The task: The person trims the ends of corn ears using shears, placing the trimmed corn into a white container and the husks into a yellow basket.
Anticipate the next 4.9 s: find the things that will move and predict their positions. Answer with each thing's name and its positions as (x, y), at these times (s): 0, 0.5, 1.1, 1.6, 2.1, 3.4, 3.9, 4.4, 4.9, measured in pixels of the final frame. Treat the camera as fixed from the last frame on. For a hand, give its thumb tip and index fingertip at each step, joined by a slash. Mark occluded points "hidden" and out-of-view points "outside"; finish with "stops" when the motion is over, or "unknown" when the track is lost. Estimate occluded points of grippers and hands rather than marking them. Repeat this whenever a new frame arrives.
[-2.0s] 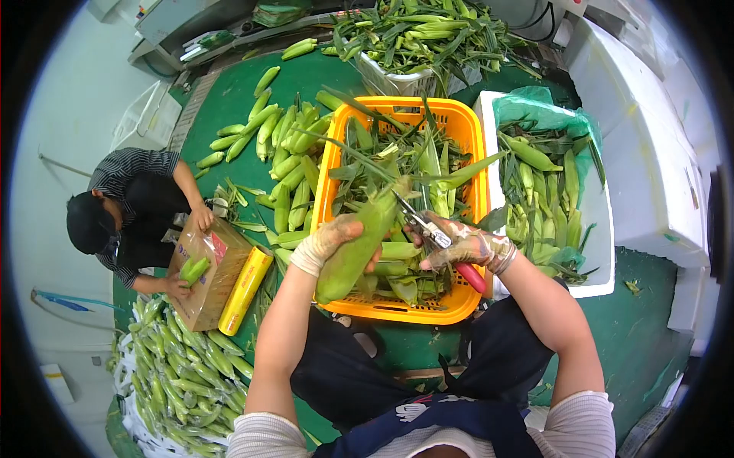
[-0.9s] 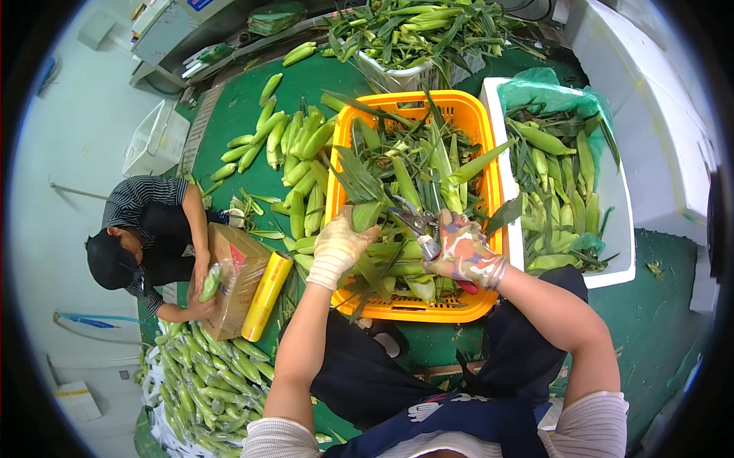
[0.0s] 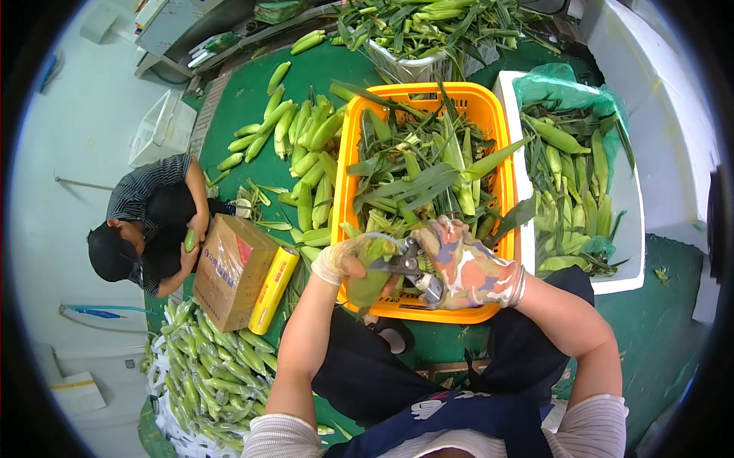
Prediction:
red-handled metal shears: (415, 270) (437, 245) (574, 151) (567, 167) (545, 258) (419, 207) (460, 176) (435, 220) (439, 233)
green corn ear: (370, 270) (377, 241) (275, 174) (291, 161) (317, 140) stops
green corn ear: (557, 136) (557, 136) (557, 136) (554, 147) (506, 155) (347, 195) (354, 195) (397, 210) (413, 193)
left hand: (355, 275)/(397, 262) (366, 260)/(400, 252) (247, 158)/(257, 164) (338, 168)/(341, 173) (434, 153)/(446, 153) (256, 200)/(285, 196) (260, 199)/(294, 194) (338, 153)/(355, 161) (422, 196)/(416, 185)
right hand: (423, 293)/(428, 243) (424, 267)/(439, 264) (574, 171)/(587, 158) (560, 176)/(574, 173) (556, 232)/(557, 222) (405, 190)/(405, 193) (437, 186)/(449, 164) (412, 254)/(429, 214) (415, 261)/(445, 212)

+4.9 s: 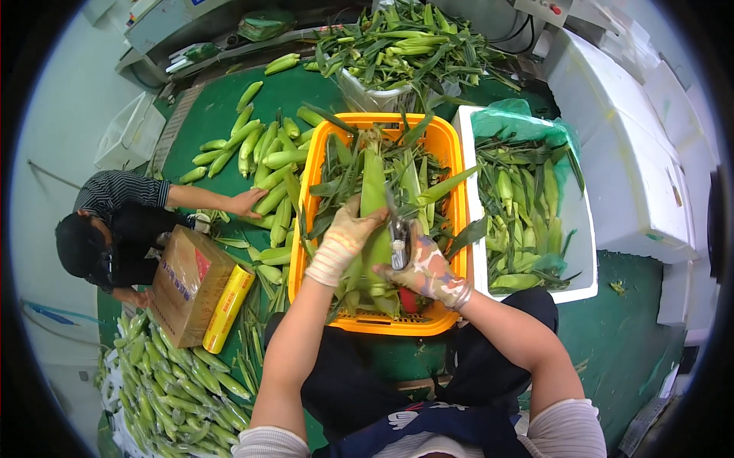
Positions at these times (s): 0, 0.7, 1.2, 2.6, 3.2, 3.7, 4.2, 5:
red-handled metal shears: (398, 246) (432, 220) (418, 242) (541, 201) (439, 222) (410, 242) (413, 242) (370, 236)
green corn ear: (374, 212) (346, 262) (364, 264) (278, 174) stops
green corn ear: hidden hidden hidden (523, 211) (354, 188) (336, 207) (327, 221) (346, 220)
left hand: (383, 212)/(378, 204) (353, 238)/(375, 259) (367, 295)/(384, 250) (328, 212)/(330, 217) (346, 228)/(327, 204) (323, 246)/(305, 220) (307, 241)/(298, 216) (319, 193)/(346, 198)
right hand: (376, 271)/(404, 228) (416, 237)/(420, 236) (390, 272)/(400, 227) (523, 207)/(539, 199) (413, 239)/(444, 192) (390, 266)/(421, 218) (405, 260)/(413, 238) (371, 246)/(377, 216)

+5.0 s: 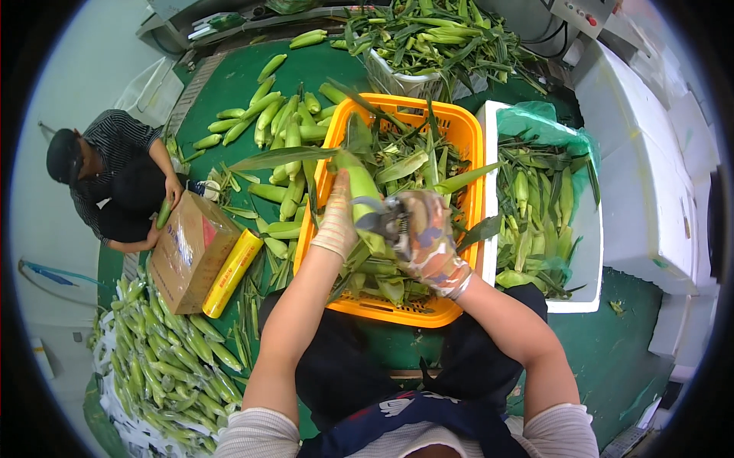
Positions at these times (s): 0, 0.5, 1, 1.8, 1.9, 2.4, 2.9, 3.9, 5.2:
red-handled metal shears: (388, 220) (359, 211) (382, 204) (419, 243) (418, 233) (437, 211) (418, 216) (434, 184) (441, 199)
green corn ear: (364, 200) (391, 178) (393, 201) (367, 196) (368, 204) (347, 202) (357, 241) (387, 226) (255, 186)
left hand: (339, 170)/(366, 178) (375, 169)/(398, 186) (378, 179)/(397, 194) (370, 224)/(347, 193) (367, 229)/(349, 197) (349, 229)/(339, 197) (353, 220)/(384, 238) (409, 242)/(377, 210) (217, 171)/(252, 159)
right hand: (387, 230)/(398, 200) (376, 219)/(379, 195) (381, 223)/(398, 193) (400, 256)/(416, 241) (398, 245)/(412, 232) (414, 223)/(430, 227) (400, 228)/(402, 226) (410, 202)/(415, 187) (415, 221)/(422, 209)

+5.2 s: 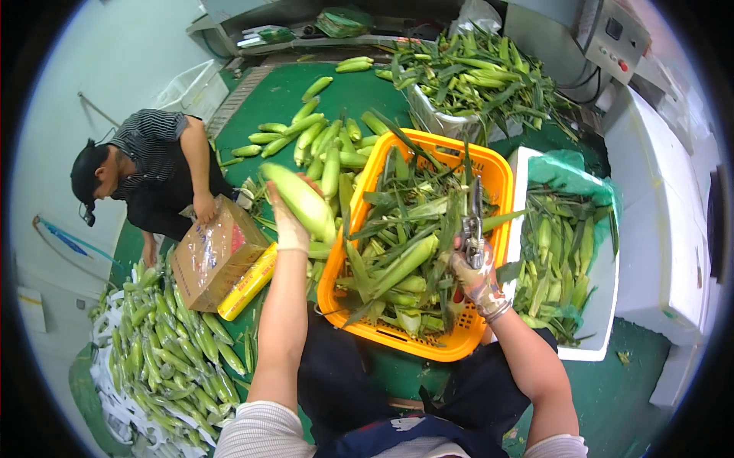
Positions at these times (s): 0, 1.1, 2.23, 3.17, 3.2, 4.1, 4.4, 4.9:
red-handled metal shears: (473, 240) (444, 240) (581, 274) (590, 246) (592, 245) (525, 259) (468, 254) (417, 254)
green corn ear: (300, 203) (400, 271) (341, 172) hidden hidden hidden hidden hidden
green corn ear: hidden hidden hidden hidden hidden (490, 228) (368, 198) (367, 212)
left hand: (265, 183)/(300, 177) (385, 217)/(407, 218) (333, 125)/(329, 125) (384, 254)/(378, 254) (393, 248)/(388, 247) (482, 215)/(479, 204) (335, 176)/(338, 176) (342, 197)/(339, 200)
right hand: (447, 258)/(454, 247) (434, 237)/(446, 225) (579, 284)/(586, 284) (582, 253)/(590, 246) (585, 254)/(594, 247) (500, 287)/(504, 253) (444, 274)/(455, 252) (392, 263)/(406, 254)

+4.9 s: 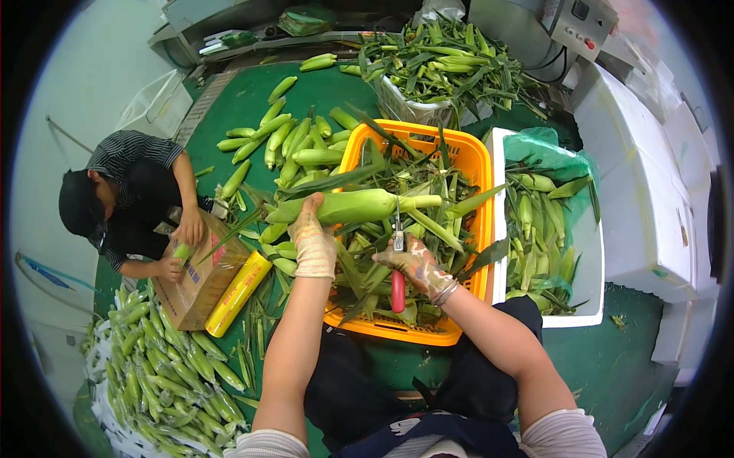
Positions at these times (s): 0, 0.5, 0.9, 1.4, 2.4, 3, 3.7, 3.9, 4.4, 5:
red-handled metal shears: (398, 244) (423, 236) (429, 231) (474, 227) (430, 264) (453, 251) (557, 237) (564, 238) (544, 250) (566, 300)
green corn ear: (342, 207) (335, 217) (365, 214) (370, 220) (380, 215) (282, 211) hidden hidden hidden hidden
left hand: (314, 194)/(311, 199) (299, 185)/(301, 197) (305, 186)/(308, 184) (279, 200)/(285, 203) (385, 234)/(369, 207) (271, 198)/(267, 194) (299, 200)/(300, 211) (298, 229)/(299, 237) (318, 249)/(316, 256) (340, 255)/(339, 262)
right hand: (374, 256)/(387, 245) (404, 251)/(430, 224) (410, 248)/(429, 226) (450, 222)/(448, 218) (413, 287)/(431, 249) (436, 269)/(449, 259) (559, 249)/(565, 248) (565, 249)/(571, 250) (555, 258)/(556, 248) (572, 303)/(573, 300)

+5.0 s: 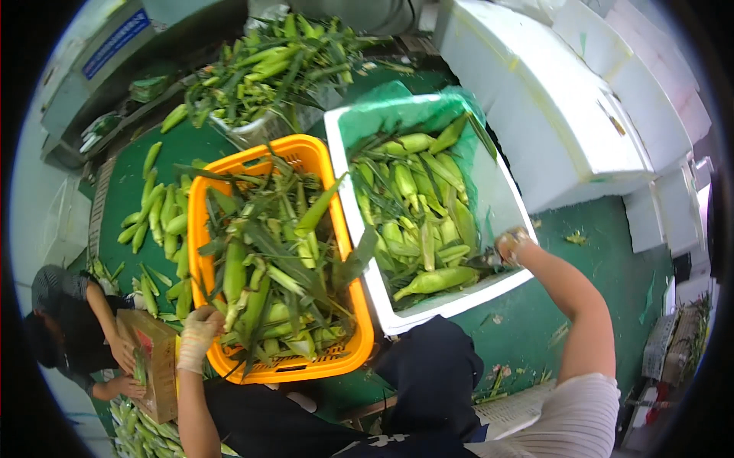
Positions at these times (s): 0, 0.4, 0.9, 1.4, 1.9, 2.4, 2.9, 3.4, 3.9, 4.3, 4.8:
red-handled metal shears: (495, 259) (549, 198) (288, 313) (256, 283) (273, 278) (252, 304) (279, 310) (258, 285) (457, 212) (467, 253) hidden
green corn ear: hidden (436, 214) (177, 288) (200, 271) (203, 283) (202, 318) (190, 269) (190, 341) (138, 280) (166, 251) hidden
left hand: (215, 315)/(219, 321) (297, 326)/(305, 322) (132, 293)/(148, 287) (157, 291)/(172, 285) (144, 285)/(172, 274) (150, 274)/(160, 279) (204, 284)/(178, 265) (195, 333)/(211, 314) (120, 283)/(125, 281) (137, 267)/(144, 265) (219, 292)/(230, 289)
right hand: (505, 259)/(505, 255) (510, 242)/(528, 220) (273, 341)/(292, 294) (239, 307)/(256, 269) (248, 278)/(256, 271) (234, 330)/(245, 282) (277, 341)/(289, 292) (252, 317)/(261, 306) (440, 216)/(447, 220) (459, 263)/(464, 249) (465, 247)/(467, 225)

